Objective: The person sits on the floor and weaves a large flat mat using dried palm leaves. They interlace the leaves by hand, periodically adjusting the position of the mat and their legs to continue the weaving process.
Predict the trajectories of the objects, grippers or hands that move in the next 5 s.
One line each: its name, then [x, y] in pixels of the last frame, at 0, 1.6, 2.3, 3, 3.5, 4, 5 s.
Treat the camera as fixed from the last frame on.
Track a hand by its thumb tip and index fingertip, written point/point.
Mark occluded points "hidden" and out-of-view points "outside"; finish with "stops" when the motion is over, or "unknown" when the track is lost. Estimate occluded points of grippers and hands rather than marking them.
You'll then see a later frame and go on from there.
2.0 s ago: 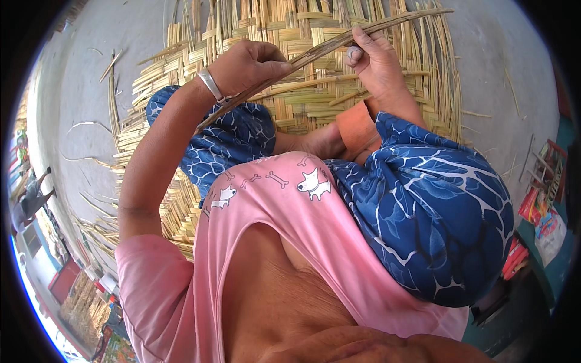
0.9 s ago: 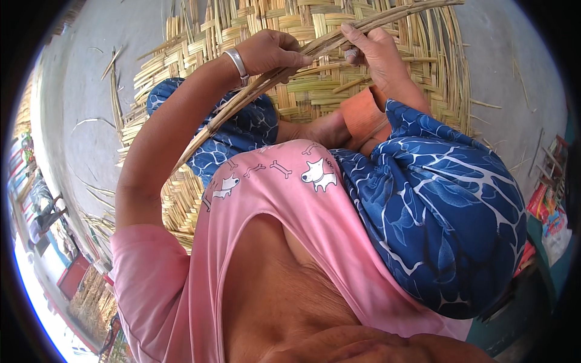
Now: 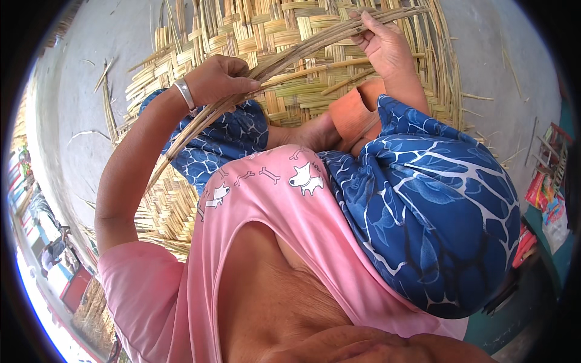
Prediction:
long dried palm leaf strip: [272, 66] [277, 36] outside hidden hidden hidden outside
left hand: [260, 84]/[244, 89] [251, 46]/[235, 55] [191, 24]/[191, 25] outside outside outside outside
right hand: [360, 17]/[351, 15] [383, 14]/[388, 24] outside outside outside outside outside

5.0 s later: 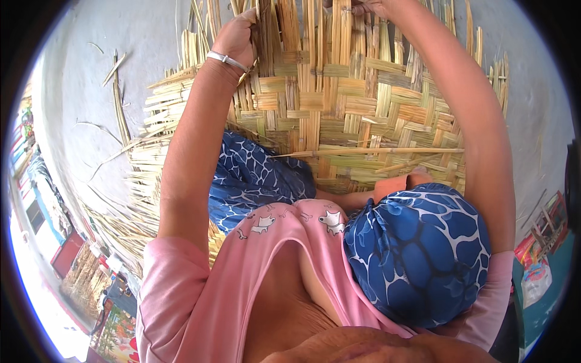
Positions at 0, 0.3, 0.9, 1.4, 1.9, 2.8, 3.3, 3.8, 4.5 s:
long dried palm leaf strip: [283, 33] [250, 42] [255, 49] hidden hidden hidden hidden hidden hidden
left hand: [249, 12]/[269, 11] [252, 13]/[269, 11] [259, 20]/[275, 19] [258, 22]/[273, 23] [256, 32]/[262, 16] [240, 54]/[236, 62] [248, 65]/[241, 69] [259, 65]/[249, 69] [259, 68]/[253, 68]
right hand: outside [321, 1]/outside outside outside outside [379, 8]/[373, 8] [373, 40]/[369, 51] [378, 48]/[380, 44] [368, 44]/[382, 47]

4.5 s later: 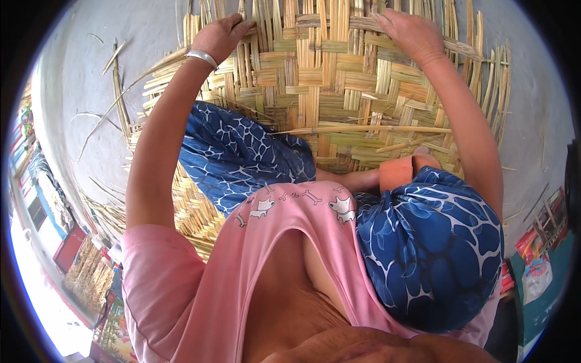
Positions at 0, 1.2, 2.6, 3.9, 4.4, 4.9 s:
left hand: [251, 24]/[241, 21] [303, 55]/[297, 32] [247, 42]/[308, 26] [367, 46]/[365, 29] [391, 37]/[370, 23] [381, 16]/[363, 17]
right hand: [381, 19]/[393, 24] [322, 41]/[328, 9] [341, 89]/[334, 62] [450, 61]/[436, 57] [454, 12]/[436, 9] outside

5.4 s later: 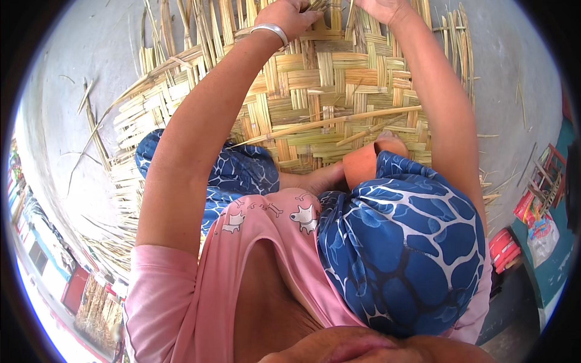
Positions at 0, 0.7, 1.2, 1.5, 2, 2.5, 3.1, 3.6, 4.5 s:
left hand: [320, 13]/[305, 14] [298, 24]/[292, 10] [305, 43]/[300, 26] [347, 31]/[345, 15] [374, 24]/[358, 18] [363, 7]/[351, 0] [365, 14]/[355, 9] [344, 31]/[347, 24] [147, 80]/[148, 75]
right hand: outside [369, 16]/[367, 10] [372, 23]/[371, 18] [420, 26]/[409, 23] outside outside outside [376, 4]/outside [332, 98]/[318, 80]

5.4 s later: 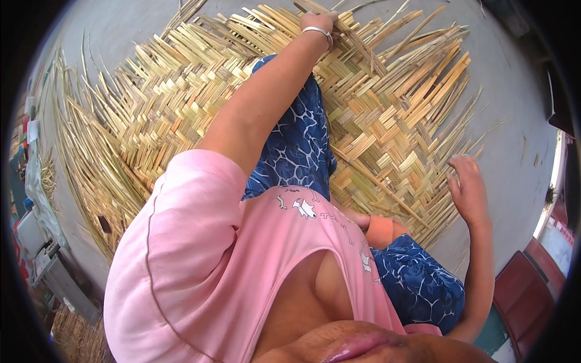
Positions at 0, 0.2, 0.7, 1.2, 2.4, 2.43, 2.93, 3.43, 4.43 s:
left hand: [338, 13]/[332, 17] [343, 14]/[336, 12] outside outside outside outside outside outside outside
right hand: [453, 178]/[454, 163] [442, 146]/[440, 131] [348, 39]/[358, 11] [334, 31]/[351, 21] [352, 2]/outside [355, 1]/outside outside [385, 8]/[382, 9] [340, 30]/[350, 21]

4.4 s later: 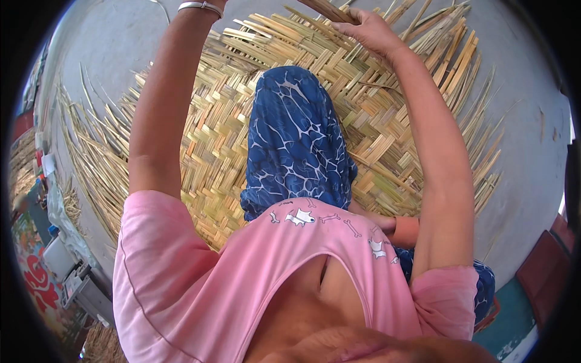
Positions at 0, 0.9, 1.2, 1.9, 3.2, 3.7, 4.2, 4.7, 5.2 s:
left hand: outside [319, 19]/[315, 22] [320, 22]/[323, 22] [297, 29]/[305, 27] [262, 15]/[267, 17] outside [292, 4]/outside [278, 19]/[270, 20] [284, 15]/[284, 12]
right hand: [334, 29]/[343, 17] [335, 37]/[331, 26] [336, 26]/[330, 25] [340, 23]/[334, 20] [343, 26]/[350, 23] [340, 25]/[346, 24] [334, 29]/[346, 22] [291, 22]/[286, 17] [295, 12]/[304, 19]

